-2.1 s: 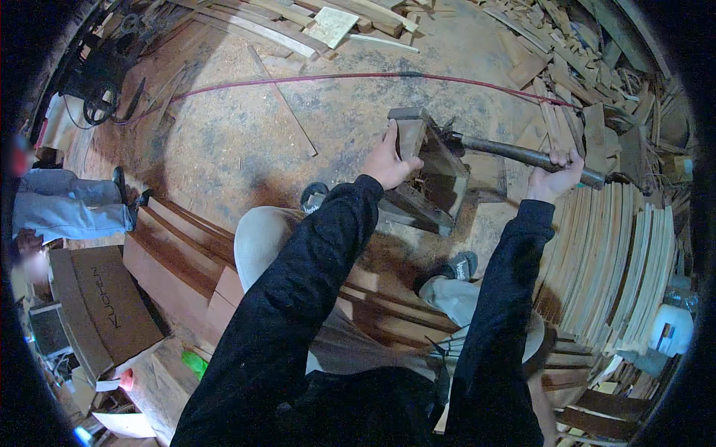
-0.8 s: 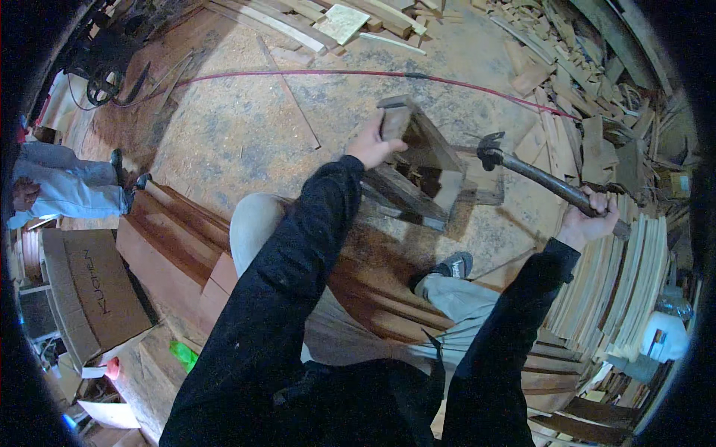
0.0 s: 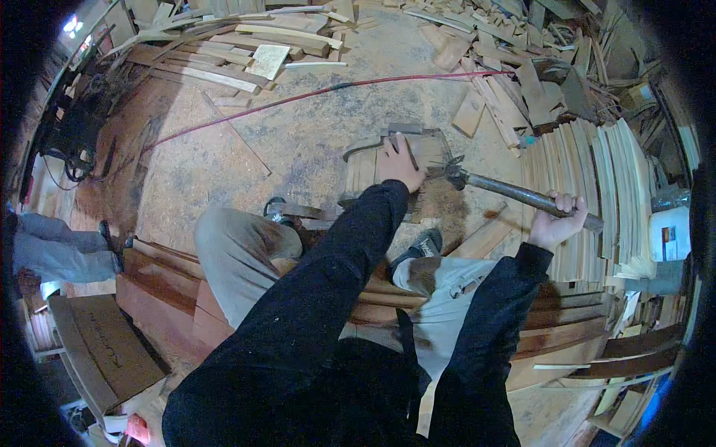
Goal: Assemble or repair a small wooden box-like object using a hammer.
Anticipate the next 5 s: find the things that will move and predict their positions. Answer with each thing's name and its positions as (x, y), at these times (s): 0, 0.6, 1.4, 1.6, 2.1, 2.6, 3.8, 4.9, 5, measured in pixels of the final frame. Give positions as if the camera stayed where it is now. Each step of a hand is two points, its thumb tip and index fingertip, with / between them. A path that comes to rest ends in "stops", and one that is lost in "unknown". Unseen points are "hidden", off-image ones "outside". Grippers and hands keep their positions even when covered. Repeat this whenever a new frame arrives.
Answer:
small wooden box: (375, 173) (381, 196) (381, 196) (381, 196) (381, 196) (381, 196) (381, 196) (385, 173) (386, 170)
claw hammer: (517, 193) (468, 175) (452, 179) (457, 177) (458, 178) (451, 172) hidden (533, 203) (532, 199)
left hand: (423, 170)/(394, 134) (382, 191)/(378, 190) (250, 185)/(245, 167) (259, 188)/(250, 167) (266, 190)/(265, 177) (123, 254)/(118, 243) (218, 284)/(204, 269) (425, 194)/(423, 179) (402, 177)/(405, 156)
right hand: (585, 200)/(577, 212) (539, 157)/(530, 153) (503, 144)/(500, 147) (506, 142)/(498, 148) (505, 136)/(497, 149) (492, 132)/(488, 131) (449, 90)/(436, 80) (569, 185)/(563, 197) (566, 177)/(560, 190)

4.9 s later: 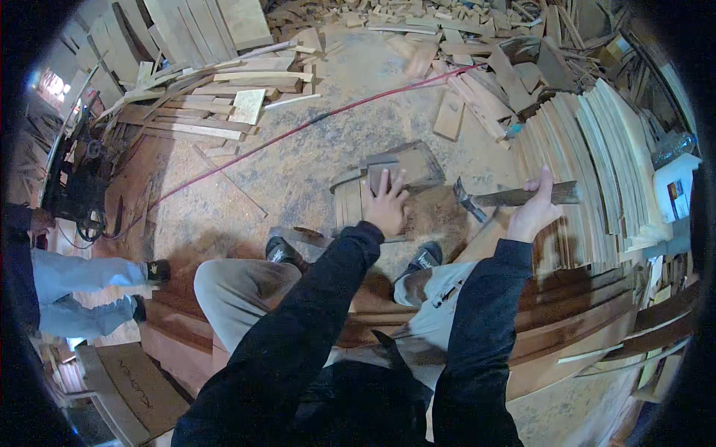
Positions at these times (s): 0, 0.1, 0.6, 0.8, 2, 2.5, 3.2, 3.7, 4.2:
small wooden box: (365, 199) (364, 196) (319, 197) (310, 198) (315, 191) (310, 195) (315, 192) (313, 195) (312, 197)
claw hammer: (512, 198) (509, 195) (477, 197) (449, 194) (294, 183) (375, 185) (349, 189) (435, 190) (442, 211)
left hand: (408, 211)/(404, 196) (381, 199)/(381, 178) (281, 199)/(271, 179) (265, 194)/(257, 183) (298, 183)/(278, 175) (279, 187)/(269, 180) (288, 185)/(274, 178) (283, 187)/(271, 179) (280, 187)/(269, 180)
right hand: (548, 169)/(543, 184) (541, 162)/(537, 177) (508, 158)/(510, 171) (468, 155)/(476, 164) (289, 139)/(302, 145) (405, 135)/(411, 148) (352, 142)/(361, 153) (447, 152)/(454, 150) (457, 205)/(461, 203)

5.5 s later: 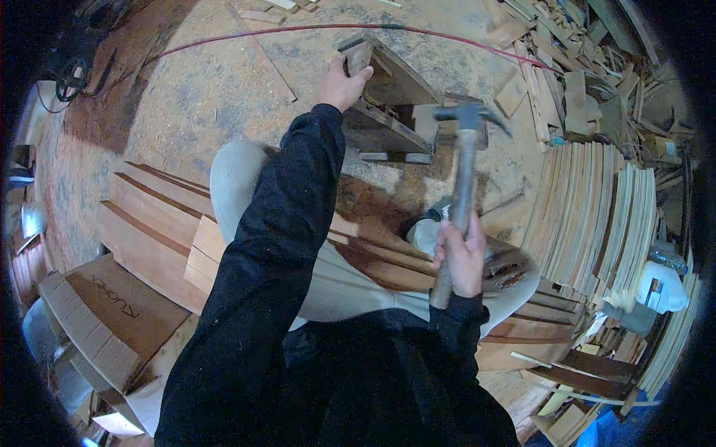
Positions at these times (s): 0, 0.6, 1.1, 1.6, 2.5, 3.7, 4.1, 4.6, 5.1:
claw hammer: (462, 196) (479, 188) (436, 199) (420, 201) (443, 200) (426, 206) (468, 201) (439, 179) (452, 161)
right hand: (448, 222)/(451, 219) (465, 214)/(468, 214) (422, 214)/(429, 215) (411, 220)/(422, 211) (432, 217)/(439, 210) (418, 221)/(423, 217) (451, 223)/(449, 210) (423, 220)/(433, 202) (430, 219)/(442, 201)

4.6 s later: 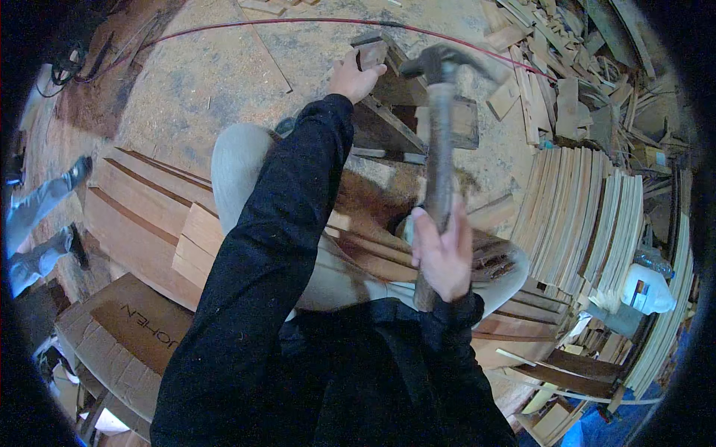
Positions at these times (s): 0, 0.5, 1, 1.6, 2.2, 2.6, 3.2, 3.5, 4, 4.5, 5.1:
small wooden box: (392, 101) (398, 101) (394, 99) (397, 101) (375, 98) (380, 98) (383, 98) (381, 95) (377, 95) (374, 98) (401, 103)
claw hammer: (440, 173) (454, 157) (453, 170) (451, 177) (455, 209) (516, 208) (492, 191) (484, 176) (492, 160) (460, 145) (509, 118)
left hand: (381, 69)/(353, 49) (384, 69)/(357, 52) (381, 69)/(356, 53) (383, 70)/(356, 51) (356, 60)/(335, 51) (356, 62)/(333, 52) (362, 62)/(340, 50) (363, 63)/(342, 53) (358, 63)/(335, 52) (348, 63)/(330, 52) (388, 72)/(364, 54)
right hand: (423, 212)/(433, 196) (431, 211)/(442, 195) (431, 212)/(440, 199) (424, 218)/(435, 198) (443, 218)/(446, 218) (496, 227)/(497, 225) (523, 206)/(503, 194) (508, 181)/(504, 175) (571, 156)/(561, 166) (527, 154)/(519, 161) (543, 82)/(541, 85)

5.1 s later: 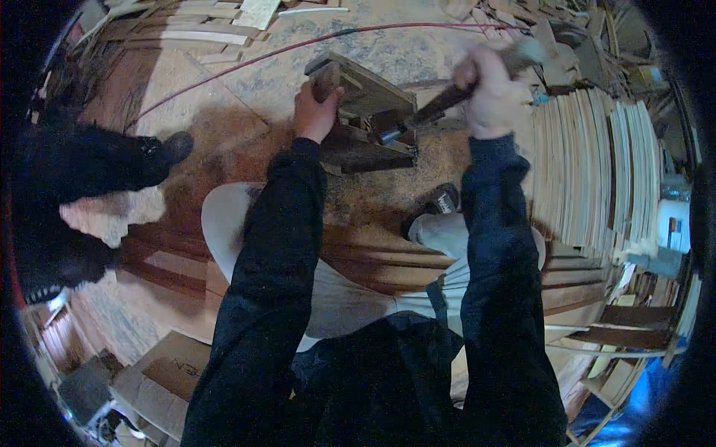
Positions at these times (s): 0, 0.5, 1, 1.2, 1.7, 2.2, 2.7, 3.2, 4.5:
small wooden box: (364, 114) (356, 120) (360, 112) (364, 121) (340, 114) (333, 119) (336, 120) (352, 124) (348, 116)
left hand: (337, 89)/(312, 79) (338, 96)/(309, 85) (342, 90)/(310, 79) (343, 99)/(312, 88) (300, 93)/(283, 87) (289, 97)/(272, 93) (289, 95)/(272, 92) (317, 99)/(299, 90) (314, 97)/(291, 91)

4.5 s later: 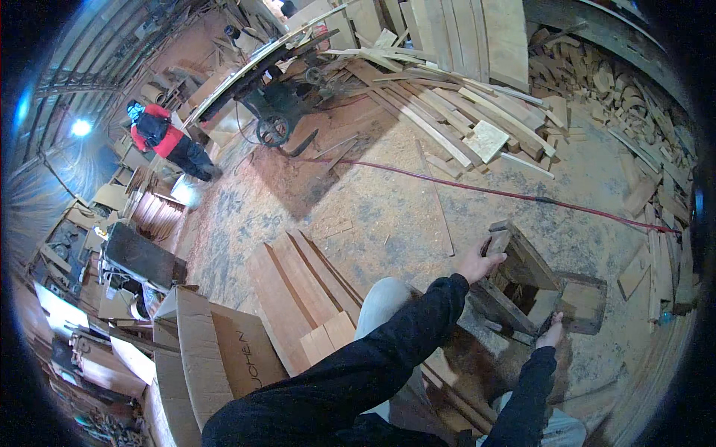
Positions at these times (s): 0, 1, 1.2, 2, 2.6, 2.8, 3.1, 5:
small wooden box: (517, 282) (519, 290) (514, 277) (511, 284) (506, 285) (498, 282) (489, 280) (505, 270)
framed wooden panel: (580, 303) (580, 303) (580, 303) (580, 303) (580, 303) (578, 298) (576, 299) outside
left hand: (504, 256)/(490, 238) (499, 258)/(486, 242) (491, 254)/(483, 239) (499, 251)/(488, 235) (481, 251)/(473, 238) (466, 246)/(461, 234) (452, 241)/(449, 236) (494, 235)/(490, 225)
right hand: (562, 312)/(555, 313) (554, 320)/(554, 321) (555, 312)/(556, 310) (554, 312)/(549, 314) (585, 340)/(586, 342) (590, 326)/(599, 330) (584, 324)/(597, 330) outside

